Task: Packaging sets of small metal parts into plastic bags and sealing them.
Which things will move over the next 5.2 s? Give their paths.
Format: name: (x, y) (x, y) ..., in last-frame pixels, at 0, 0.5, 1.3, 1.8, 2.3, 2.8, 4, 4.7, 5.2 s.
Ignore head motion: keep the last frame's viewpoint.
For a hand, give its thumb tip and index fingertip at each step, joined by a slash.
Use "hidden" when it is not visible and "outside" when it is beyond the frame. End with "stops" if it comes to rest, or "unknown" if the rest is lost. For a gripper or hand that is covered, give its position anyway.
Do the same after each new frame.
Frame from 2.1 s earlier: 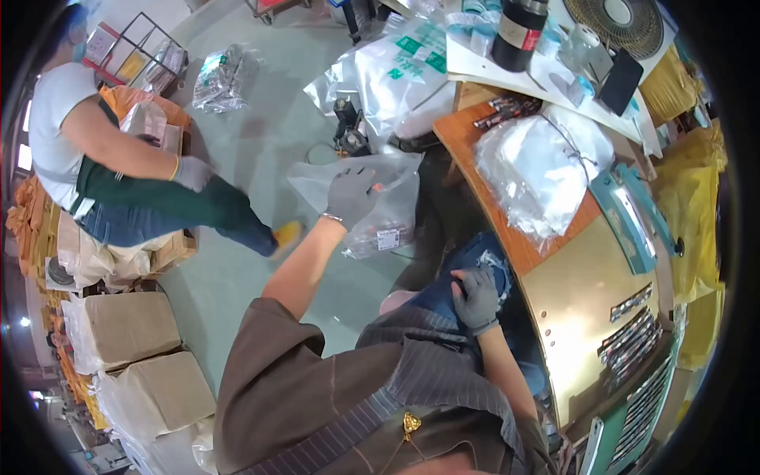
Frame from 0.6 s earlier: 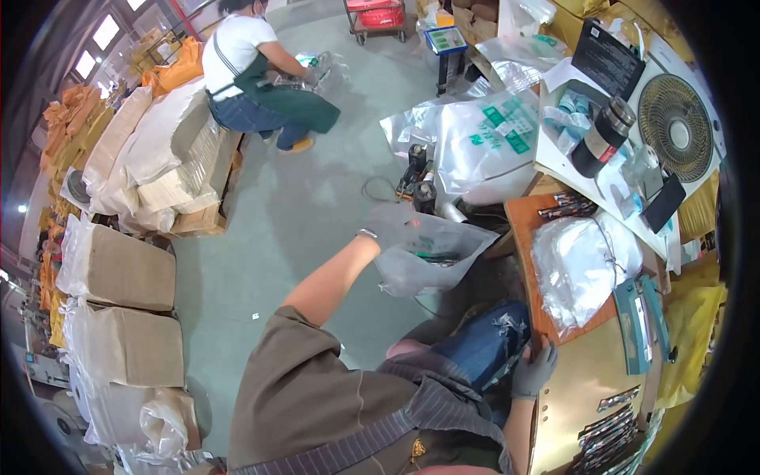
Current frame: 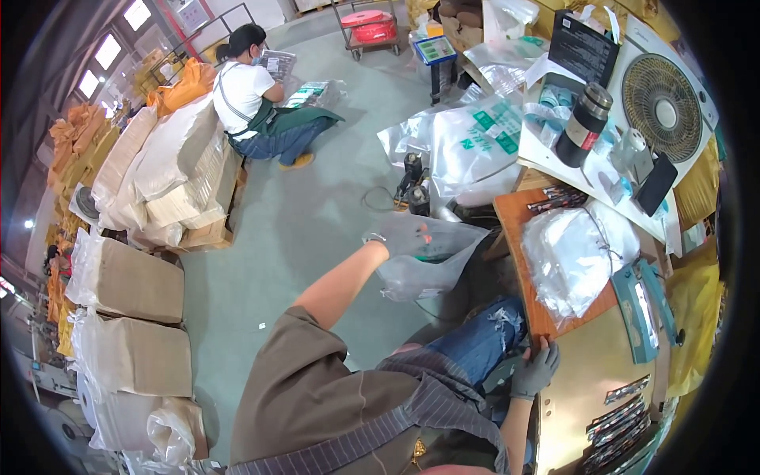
bundle of patterned wrapped sticks: (617, 430) (617, 430) (617, 430) (602, 430) (606, 414) (628, 405) (540, 416) (550, 405) (644, 377)
small clear plastic bag: hidden hidden hidden hidden hidden hidden (607, 354) (565, 399) (638, 385)
left hand: (427, 238)/(420, 229) (429, 245)/(424, 238) (491, 257)/(494, 250) (602, 389)/(605, 373) (635, 405)/(624, 403) (610, 424)/(641, 389) (598, 332)/(590, 339) (520, 432)/(514, 417) (648, 330)/(641, 326)
right hand: (532, 352)/(546, 338) (532, 352)/(545, 339) (538, 350)/(561, 338) (620, 423)/(630, 424) (625, 409)/(615, 403) (617, 411)/(639, 395) (594, 374)/(588, 359) (551, 414)/(546, 403) (656, 400)/(656, 399)

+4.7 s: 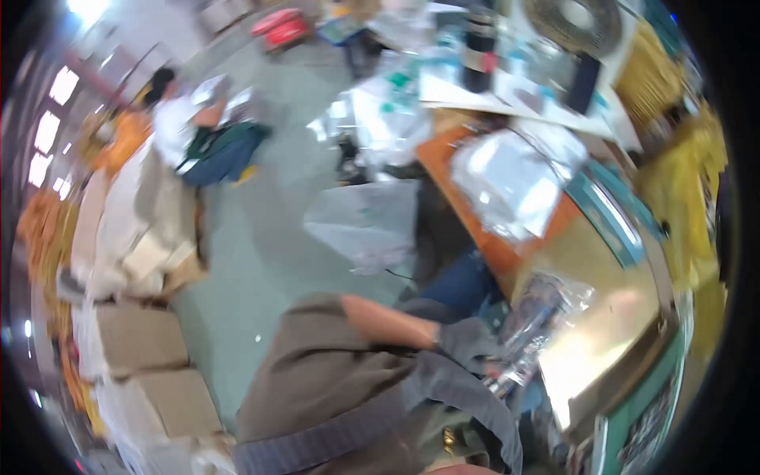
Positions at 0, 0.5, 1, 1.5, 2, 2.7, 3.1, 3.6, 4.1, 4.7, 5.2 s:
teal heat sealer: (610, 211) (610, 211) (610, 211) (610, 211) (619, 201) (605, 196) (609, 206) stops
bundle of patterned wrapped sticks: (531, 329) (624, 271) (626, 289) (595, 274) (582, 261) (565, 239) (553, 243) (563, 244) stops
small clear plastic bag: (540, 318) (615, 278) (623, 289) (594, 270) (582, 259) (560, 238) (551, 242) (564, 242) stops
patterned stick wrappers: hidden hidden hidden hidden hidden hidden hidden (626, 396) (644, 382) (625, 328) (647, 330)
bare wooden chopsticks: hidden hidden hidden hidden hidden hidden hidden hidden hidden (625, 287) (649, 313)
left hand: (505, 365)/(495, 351) (611, 221)/(602, 219) (632, 242)/(632, 242) (602, 273)/(605, 254) (590, 224)/(586, 222) (583, 203)/(571, 205) (567, 218)/(570, 196) (640, 335)/(618, 355) (592, 359)/(572, 369) (585, 329)/(572, 333) (611, 351)/(607, 353)
right hand: (539, 338)/(530, 327) (654, 292)/(654, 291) (661, 306)/(668, 297) (630, 250)/(628, 263) (655, 190)/(659, 201) (639, 213)/(639, 217) (636, 441)/(632, 449) (590, 425)/(601, 417) (645, 373)/(628, 371) (643, 402)/(640, 407) (640, 351)/(638, 354)

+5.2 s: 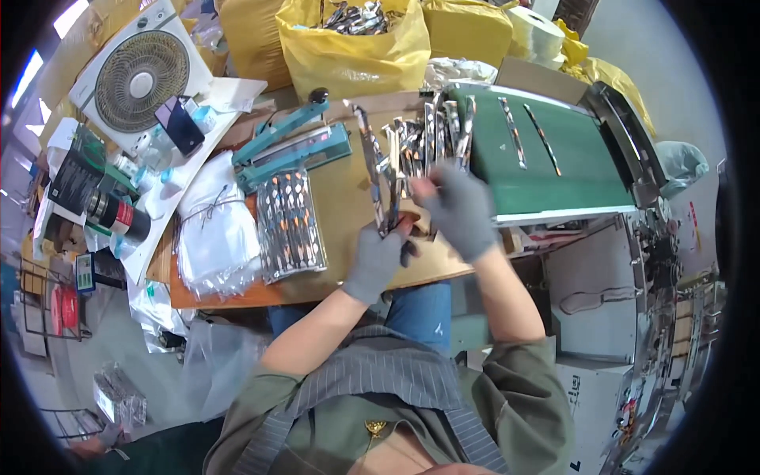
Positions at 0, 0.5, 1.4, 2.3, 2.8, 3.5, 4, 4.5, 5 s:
patterned stick wrappers: (380, 184) (328, 236) (346, 242) (356, 247) (372, 238) (387, 271) (392, 264) outside hidden
bare wooden chopsticks: (394, 154) (326, 199) (350, 194) (377, 226) (365, 266) (422, 197) (412, 197) (542, 147) (527, 53)
bundle of patterned wrapped sticks: (425, 142) (425, 142) (425, 142) (425, 142) (425, 142) (425, 142) (425, 142) (425, 142) (444, 156)
left hand: (406, 218)/(410, 220) (344, 247)/(351, 247) (361, 260)/(369, 273) (366, 275)/(372, 284) (374, 272)/(381, 262) (365, 289)/(379, 310) (365, 279)/(373, 295) (312, 27)/(302, 17) (464, 116)/(460, 88)
right hand: (420, 186)/(426, 186) (433, 208)/(438, 217) (387, 233)/(381, 236) (393, 178)/(396, 194) (405, 232)/(401, 217) (411, 184)/(412, 206) (414, 209)/(404, 208) (565, 117)/(555, 114) (528, 65)/(531, 68)

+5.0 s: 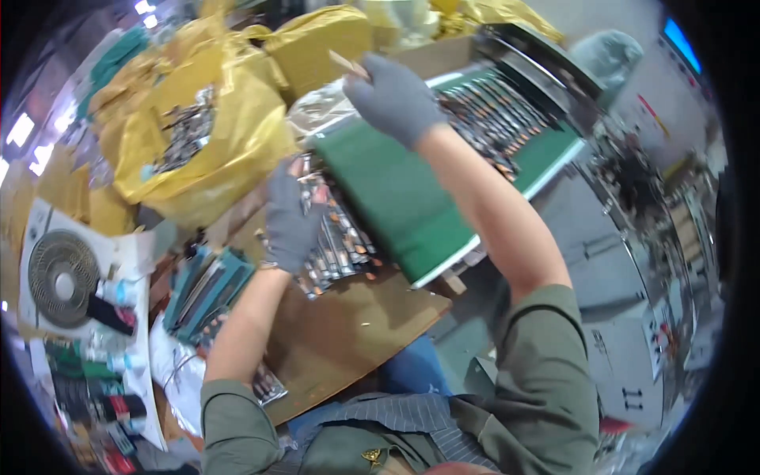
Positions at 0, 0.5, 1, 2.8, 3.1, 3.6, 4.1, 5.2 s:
bundle of patterned wrapped sticks: (329, 235) (325, 221) (323, 233) (308, 426) (303, 423) (295, 425) (312, 424) (333, 421)
single patterned wrapped stick: hidden hidden hidden (164, 404) (164, 404) (169, 419) (267, 426) hidden
left hand: (318, 192)/(297, 162) (449, 160)/(412, 139) (297, 212)/(285, 207) (270, 414)/(274, 396) (170, 387)/(160, 383) (186, 421)/(189, 420) (274, 430)/(273, 417) (251, 368)/(258, 366)
right hand: (357, 81)/(367, 78) (639, 275)/(643, 271) (587, 266)/(605, 247) (256, 405)/(252, 398) (263, 384)/(265, 378) (254, 386)/(256, 380) (253, 402)/(248, 391) (287, 388)/(268, 353)

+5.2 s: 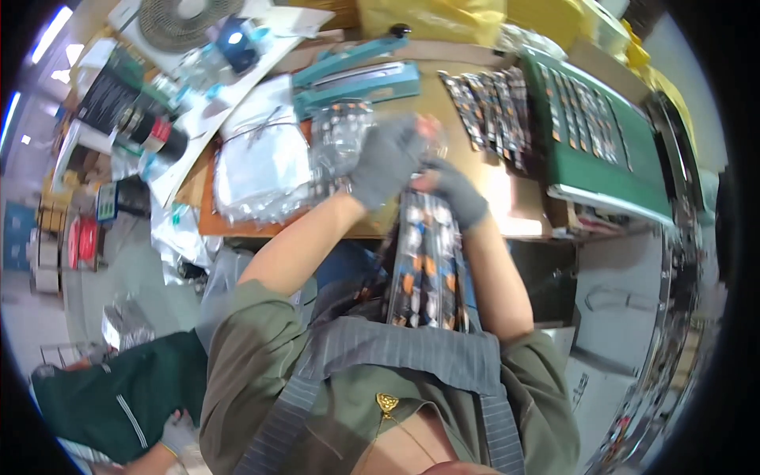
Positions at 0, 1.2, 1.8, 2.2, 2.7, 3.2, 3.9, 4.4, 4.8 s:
teal heat sealer: (356, 80) (356, 80) (356, 80) (339, 66) (347, 80) (350, 74) stops
bundle of patterned wrapped sticks: (425, 255) (444, 123) (369, 121) (360, 130) (357, 134) (337, 154) stops
small clear plastic bag: (425, 142) (447, 114) (371, 114) (359, 125) (356, 132) (337, 151) (334, 158) stops
bundle of patterned wrapped sticks: (489, 113) (489, 113) (489, 113) (489, 113) (489, 113) (489, 113) (475, 130) (441, 129) (435, 151)
left hand: (417, 138)/(413, 146) (401, 73)/(405, 72) (381, 120)/(373, 89) (354, 105)/(352, 103) (349, 110)/(345, 109) (325, 129)/(315, 127) (439, 104)/(417, 108) (452, 110)/(442, 102) (440, 188)/(443, 144)
right hand: (431, 182)/(413, 150) (504, 90)/(501, 89) (393, 54)/(408, 66) (361, 13)/(375, 10) (396, 52)/(399, 53) (484, 243)/(493, 213) (489, 88)/(516, 96) (454, 105)/(448, 102) (419, 156)/(433, 106)

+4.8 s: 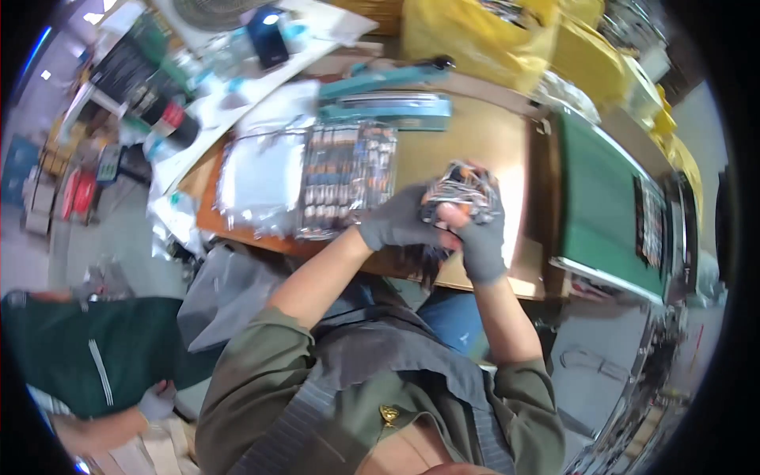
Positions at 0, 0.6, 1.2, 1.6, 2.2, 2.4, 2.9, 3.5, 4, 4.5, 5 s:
teal heat sealer: (386, 101) (386, 101) (386, 101) (386, 101) (386, 101) (386, 101) (386, 101) (386, 101) (416, 102) (406, 101) (419, 97)
bundle of patterned wrapped sticks: (457, 204) (391, 295) (431, 308) (419, 303) (500, 181) (486, 186) (467, 198) (426, 185) (430, 168) (421, 168) (451, 201)
small clear plastic bag: hidden (270, 172) (390, 192) (437, 270) (498, 200) (486, 193) (468, 199) (427, 173) (430, 163) (422, 164) (452, 195)
left hand: (455, 250)/(468, 204) (268, 156)/(263, 161) (366, 153)/(364, 161) (405, 298)/(385, 293) (451, 159)/(439, 156) (461, 127)/(456, 124) (508, 148)/(509, 150) (427, 143)/(425, 139) (420, 122)/(414, 133) (414, 124)/(409, 133) (388, 163)/(355, 144)
right hand: (444, 216)/(469, 161) (401, 225)/(382, 218) (456, 243)/(433, 204) (448, 278)/(423, 255) (558, 181)/(560, 179) (562, 167)/(559, 164) (519, 178)/(527, 154) (449, 86)/(469, 91) (470, 75)/(476, 79) (461, 83)/(470, 86) (460, 209)/(461, 190)

